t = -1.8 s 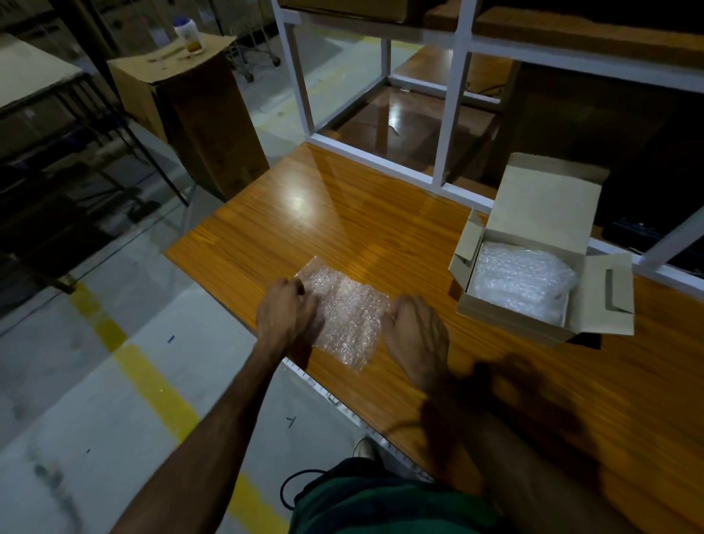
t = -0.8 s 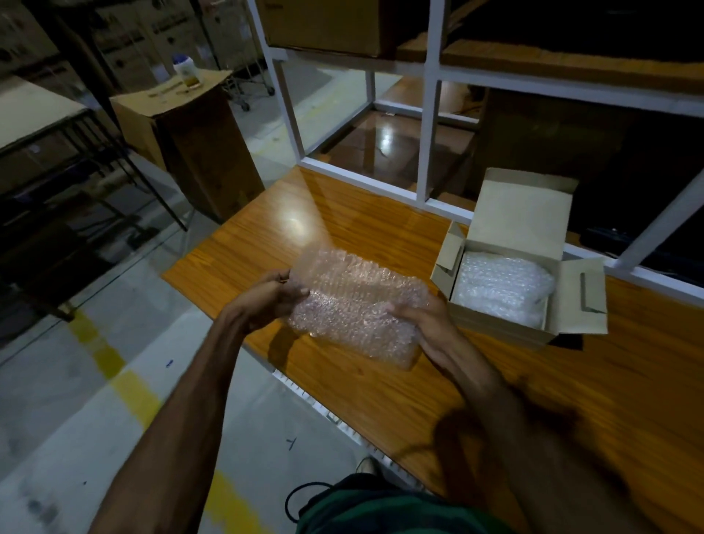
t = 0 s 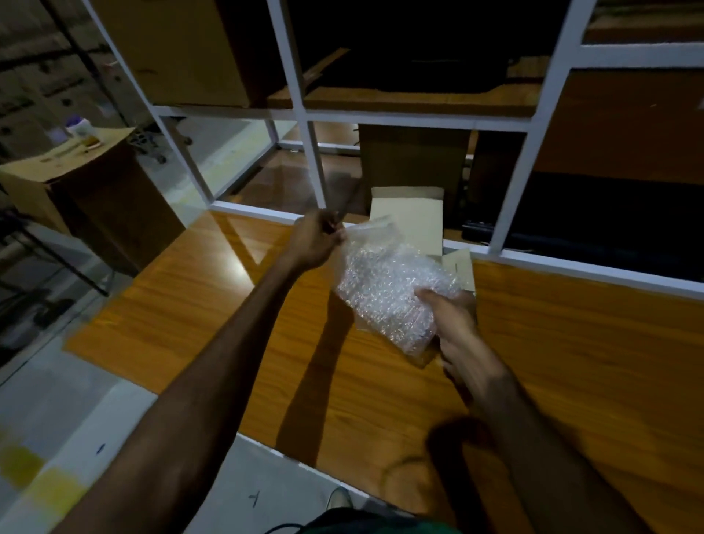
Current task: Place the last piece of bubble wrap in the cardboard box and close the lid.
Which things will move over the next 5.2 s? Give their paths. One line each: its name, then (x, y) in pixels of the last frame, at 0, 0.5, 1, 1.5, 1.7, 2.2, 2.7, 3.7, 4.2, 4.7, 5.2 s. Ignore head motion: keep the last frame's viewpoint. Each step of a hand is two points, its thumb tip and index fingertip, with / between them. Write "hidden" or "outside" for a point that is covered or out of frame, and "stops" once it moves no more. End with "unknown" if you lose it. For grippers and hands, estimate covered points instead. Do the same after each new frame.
clear bubble wrap sheet: (391, 288) (398, 287) (401, 280) (405, 279) (406, 278) (406, 268) (404, 256) (397, 273) (400, 275) (403, 278) (397, 274)
left hand: (345, 230)/(344, 234) (376, 235)/(376, 230) (404, 233)/(406, 224) (401, 302)/(398, 276) (401, 298)/(403, 265) (420, 274)/(414, 266) (417, 288)/(424, 266) (422, 292)/(419, 281) (400, 286)/(393, 277) (410, 289)/(395, 265) (409, 301)/(394, 270)
right hand: (411, 287)/(428, 284) (417, 290)/(419, 287) (415, 284)/(421, 296) (425, 266)/(436, 257) (416, 251)/(430, 214) (426, 240)/(436, 214) (441, 203)/(439, 207) (411, 267)/(409, 266) (411, 280)/(405, 268) (404, 284)/(410, 258) (398, 278)/(409, 258)

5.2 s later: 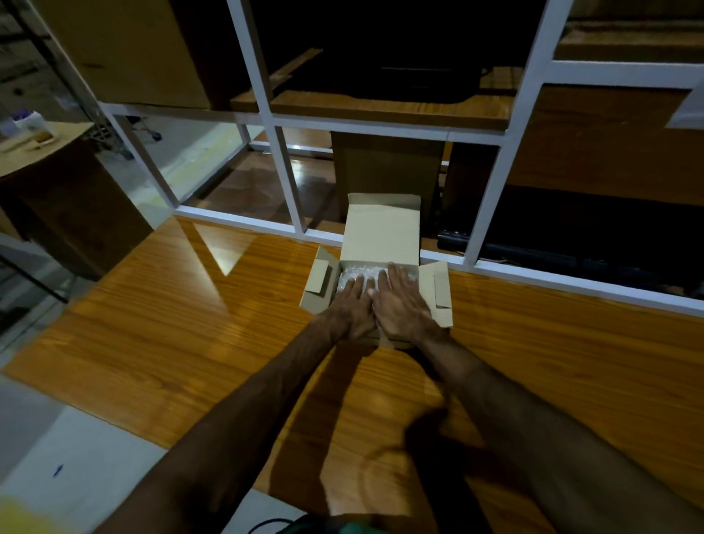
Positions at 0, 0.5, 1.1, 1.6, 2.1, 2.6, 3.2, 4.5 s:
clear bubble wrap sheet: (372, 287) (370, 288) (378, 291) (377, 295) (383, 304) stops
left hand: (383, 316)/(369, 283) (357, 320)/(358, 282) (387, 306)/(378, 273) (383, 313)/(374, 273) (329, 295)/(314, 268) (322, 281)/(318, 275) (362, 307)/(357, 304) (377, 310)/(374, 301)
right hand: (372, 293)/(383, 270) (371, 295)/(383, 271) (372, 312)/(389, 278) (372, 309)/(387, 277) (426, 292)/(435, 275) (431, 292)/(432, 296) (398, 287)/(400, 280) (387, 309)/(381, 291)

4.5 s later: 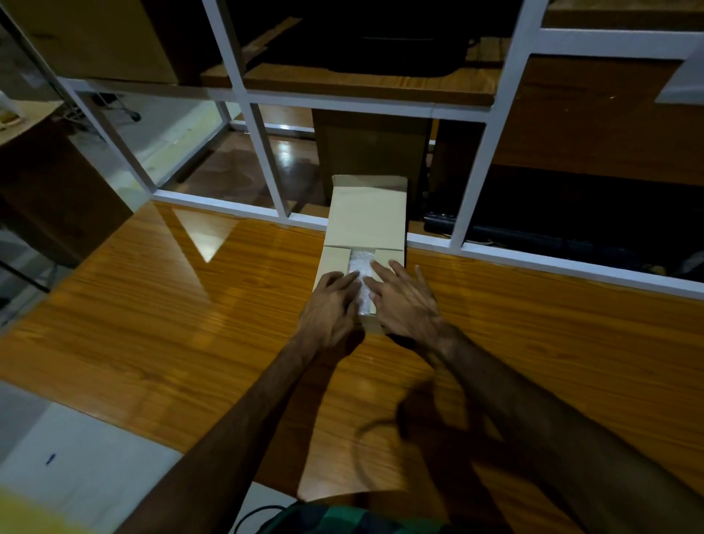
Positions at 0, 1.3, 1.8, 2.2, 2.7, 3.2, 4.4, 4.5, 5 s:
small cardboard box: (363, 276) (362, 276) (362, 279) (359, 294) (358, 289) stops
left hand: (360, 295)/(358, 286) (374, 301)/(372, 290) (377, 305)/(343, 268) (374, 311)/(322, 259) (338, 308)/(322, 284) (332, 308)/(321, 287) (323, 322)/(325, 307) (336, 318)/(338, 302) (350, 329)/(345, 303)
right hand: (371, 294)/(365, 276) (395, 220)/(394, 223) (417, 199)/(396, 212) (395, 266)/(398, 255) (387, 295)/(392, 273) (387, 303)/(390, 284) (381, 299)/(388, 293) (381, 300)/(391, 291) (381, 302)/(401, 287)

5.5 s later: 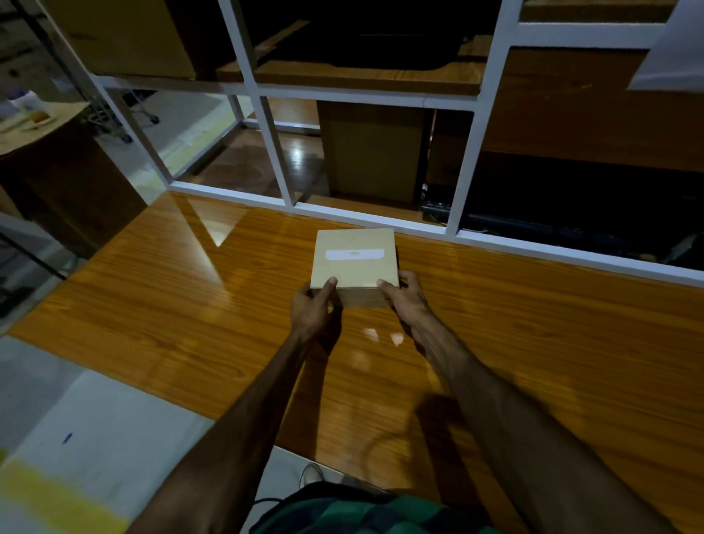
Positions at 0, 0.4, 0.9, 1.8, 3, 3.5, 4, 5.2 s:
small cardboard box: (355, 268) (352, 264) (345, 254) (325, 205) (296, 214) (317, 219) (313, 237) (316, 251)
left hand: (337, 280)/(329, 282) (329, 275)/(325, 278) (319, 254)/(311, 261) (266, 219)/(268, 224) (317, 230)/(275, 224) (275, 228)/(260, 227) (273, 238)/(270, 240) (276, 262)/(276, 258)
right hand: (380, 281)/(396, 272) (377, 272)/(395, 268) (373, 247)/(393, 248) (309, 215)/(357, 208) (370, 236)/(351, 239) (369, 231)/(371, 227) (344, 250)/(357, 243) (330, 268)/(354, 263)

